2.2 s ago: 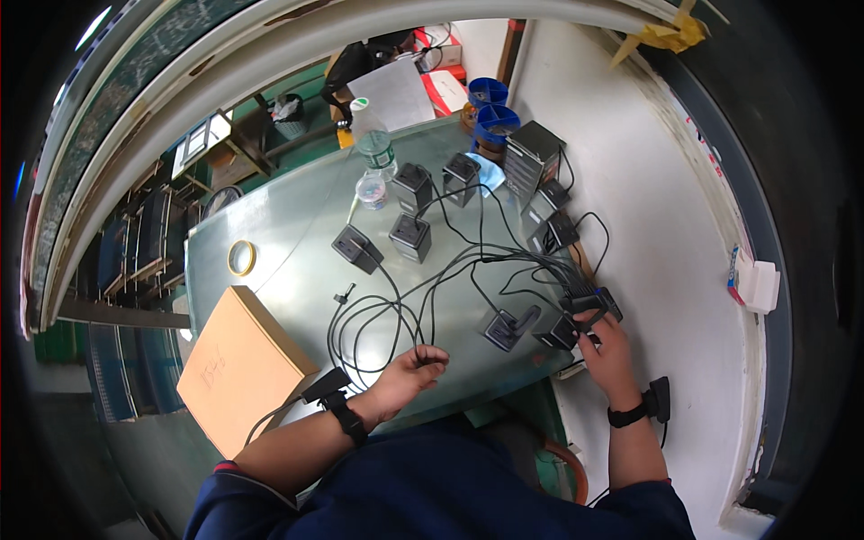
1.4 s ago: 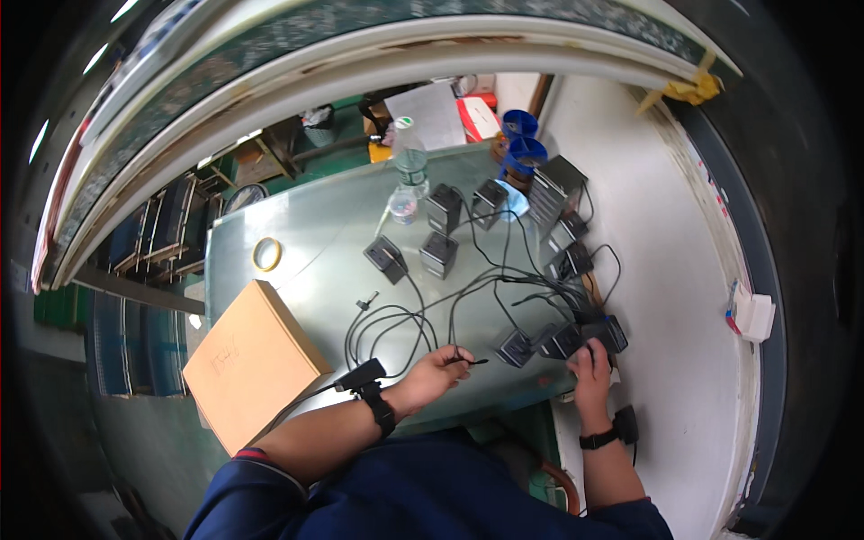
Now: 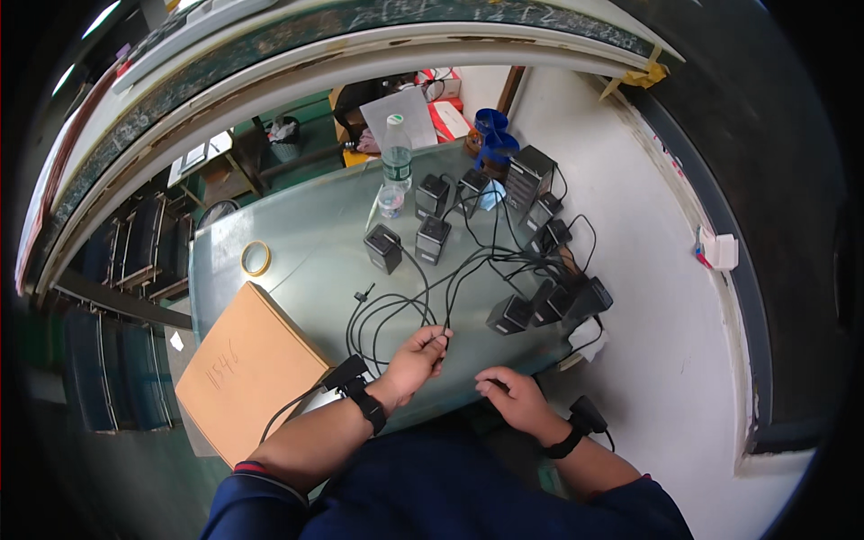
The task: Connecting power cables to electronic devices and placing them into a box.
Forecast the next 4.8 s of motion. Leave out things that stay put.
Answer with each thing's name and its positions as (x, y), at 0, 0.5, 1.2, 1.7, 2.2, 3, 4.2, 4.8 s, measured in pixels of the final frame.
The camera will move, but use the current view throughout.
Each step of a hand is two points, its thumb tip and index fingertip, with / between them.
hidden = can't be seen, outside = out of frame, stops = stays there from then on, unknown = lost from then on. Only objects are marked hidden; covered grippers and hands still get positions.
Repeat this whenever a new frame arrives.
black charging cable: (452, 289) (455, 276) (478, 258) (464, 260) (471, 262) (476, 264) (484, 257) (472, 264)
gray power bank with strap: (549, 302) (549, 302) (549, 302) (551, 304) (578, 319) (588, 311) (596, 293) (590, 304)
left hand: (445, 338)/(453, 337) (443, 320)/(450, 315) (452, 277)/(461, 271) (454, 292)/(462, 286) (462, 299)/(470, 291) (467, 301)/(474, 292) (487, 309)/(492, 294) (476, 314)/(480, 300)
right hand: (483, 386)/(481, 378) (599, 243)/(592, 235) (607, 301)/(607, 288) (541, 316)/(552, 297) (584, 306)/(575, 296) (595, 297)/(576, 289) (601, 283)/(574, 275) (590, 309)/(588, 288)

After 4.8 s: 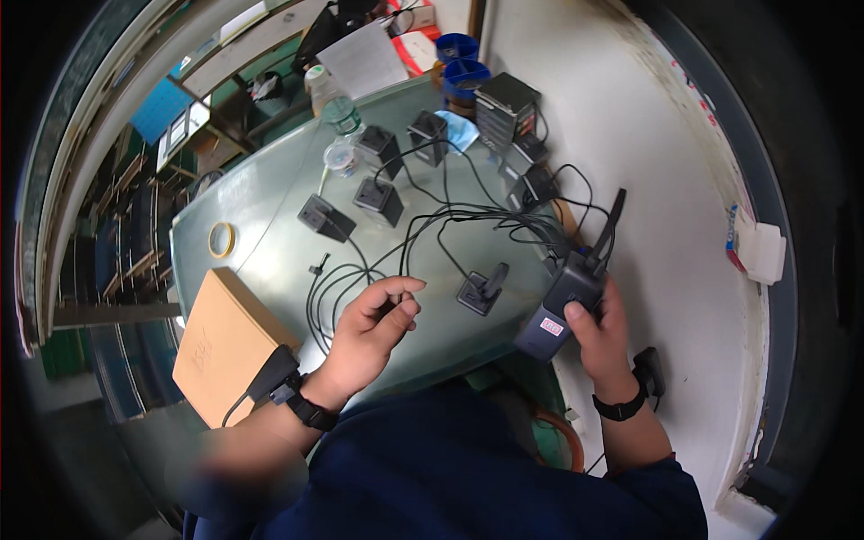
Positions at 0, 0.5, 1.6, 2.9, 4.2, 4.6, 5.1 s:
black charging cable: (409, 243) (391, 263) (379, 275) (377, 244) (388, 232) (425, 249) (390, 190)
gray power bank with strap: (560, 308) (529, 281) stops
gray power bank with strap: (478, 293) (478, 293) (468, 293) (464, 307) stops
left hand: (412, 307)/(421, 286) (395, 323)/(401, 302) (358, 337)/(368, 318) (327, 322)/(312, 279) (351, 317)/(357, 300) (311, 310)/(311, 303) (279, 272)/(279, 247)
right hand: (570, 303)/(575, 271) (529, 297)/(548, 262) (473, 308)/(509, 277) (456, 320)/(466, 295) (476, 346)/(484, 317) (483, 332)/(486, 308) (483, 333)/(483, 313)

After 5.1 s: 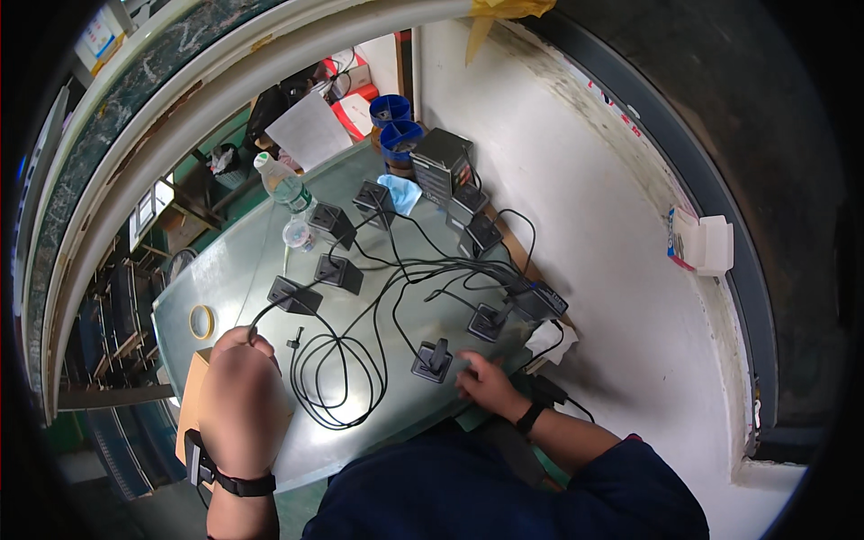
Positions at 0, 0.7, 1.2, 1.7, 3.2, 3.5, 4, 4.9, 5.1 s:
black charging cable: (337, 274) (357, 315) stops
left hand: (257, 358)/(253, 336) (337, 384)/(332, 367) (332, 429)/(333, 416) unknown
right hand: (459, 377)/(456, 358) (486, 374)/(482, 362) (476, 380)/(472, 371) (422, 444)/(411, 443) (384, 466)/(365, 467) (391, 462)/(387, 456) (456, 396)/(453, 391) (448, 369)/(456, 362) (452, 369)/(455, 362)

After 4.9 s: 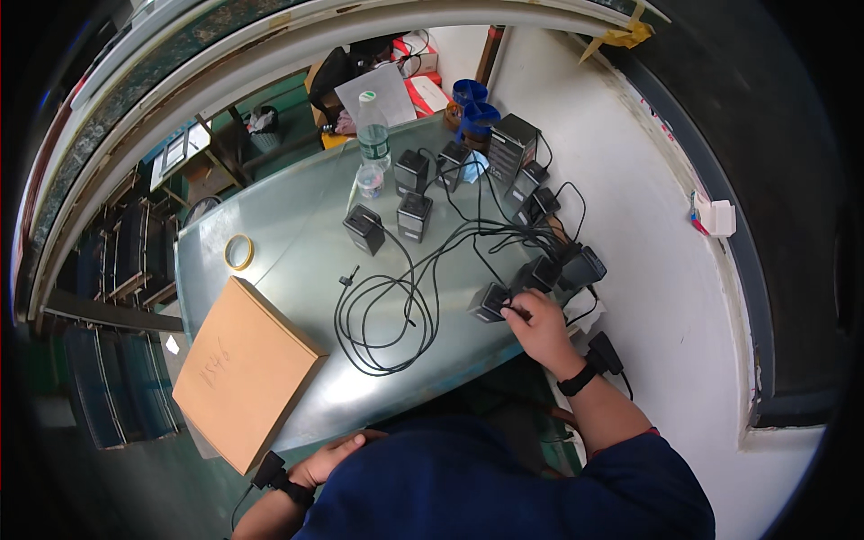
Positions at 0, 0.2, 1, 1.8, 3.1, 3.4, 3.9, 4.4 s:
gray power bank with strap: (490, 302) (490, 302) (497, 302) (484, 321) (481, 325) (482, 327) (479, 310) (484, 305)
left hand: (362, 433)/(386, 436) (371, 431)/(393, 436) (384, 418)/(386, 423) (494, 343)/(482, 302) (498, 347)/(486, 304) (488, 331)/(488, 305) (471, 298)/(487, 297) (499, 312)/(482, 279)
right hand: (507, 313)/(513, 307) (512, 312)/(515, 306) (513, 307)/(513, 297) (500, 323)/(498, 305) (528, 275)/(516, 271) (527, 251)/(514, 253) (529, 222)/(517, 224) (534, 227)/(521, 224)

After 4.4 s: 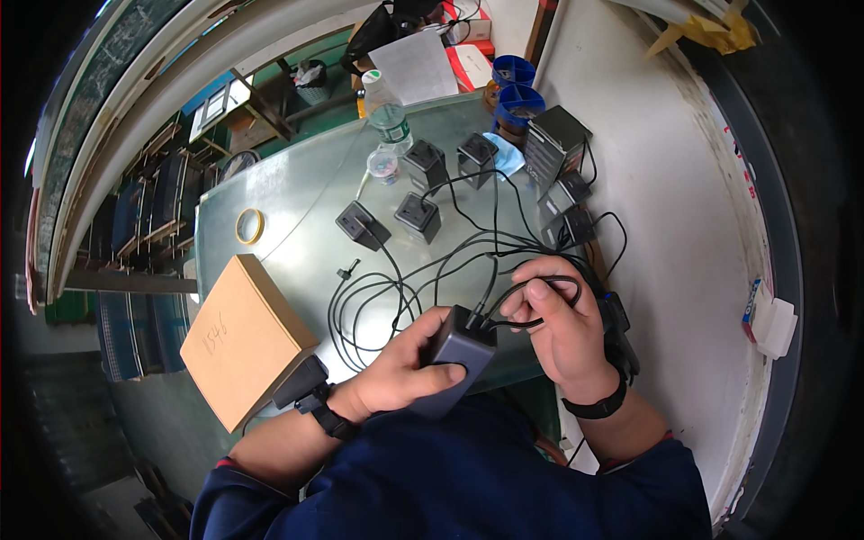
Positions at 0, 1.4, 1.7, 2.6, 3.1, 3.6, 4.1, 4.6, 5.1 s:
gray power bank with strap: (552, 319) (552, 319) (552, 319) (552, 319) (552, 319) (552, 319) (551, 316) (561, 335) (558, 368)
gray power bank with strap: (452, 360) (473, 355) (477, 347) (498, 364) (497, 364) (485, 377) (475, 359) (477, 330) (486, 326)
left hand: (465, 374)/(468, 320) (491, 396)/(472, 301) (506, 384)/(462, 288) (513, 391)/(474, 289) (511, 392)/(475, 292) (494, 379)/(461, 297) (480, 370)/(473, 319) (474, 341)/(479, 312) (449, 355)/(443, 304)
right hand: (535, 284)/(521, 275) (547, 293)/(520, 258) (509, 337)/(469, 315) (521, 337)/(483, 321) (518, 337)/(481, 322) (508, 345)/(469, 330) (536, 334)/(574, 305) (563, 343)/(572, 313) (568, 376)/(573, 328)

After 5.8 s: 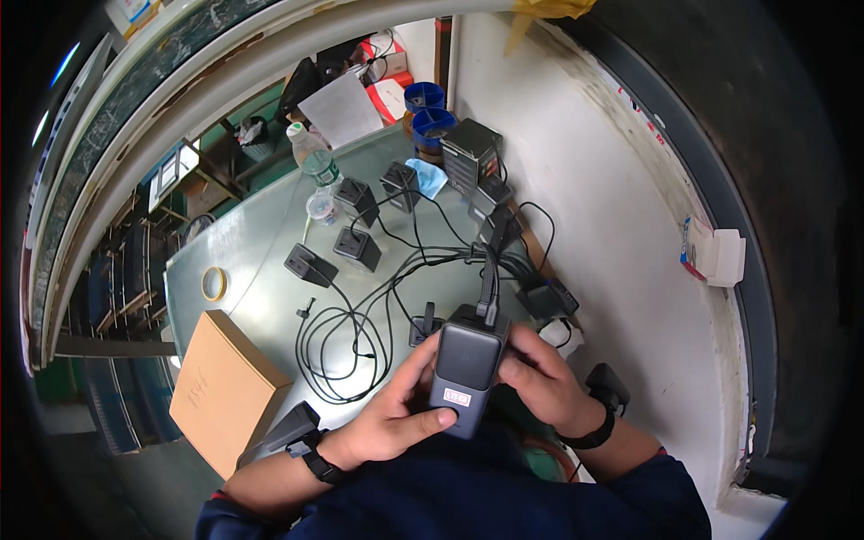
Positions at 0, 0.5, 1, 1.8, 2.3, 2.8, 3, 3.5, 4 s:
gray power bank with strap: (466, 373) (470, 371) (480, 372) (487, 353) (495, 347) (504, 326) (507, 325) stops
left hand: (454, 417)/(448, 330) (456, 419)/(449, 333) (465, 419)/(457, 332) (477, 399)/(455, 315) (488, 394)/(470, 317) (506, 383)/(480, 308) (511, 382)/(487, 307) stops
right hand: (505, 364)/(481, 334) (509, 355)/(480, 335) (517, 353)/(485, 324) (519, 345)/(497, 309) (512, 373)/(522, 313) (518, 367)/(533, 346) (521, 364)/(535, 346) (524, 357)/(535, 344) (522, 356)/(531, 346)

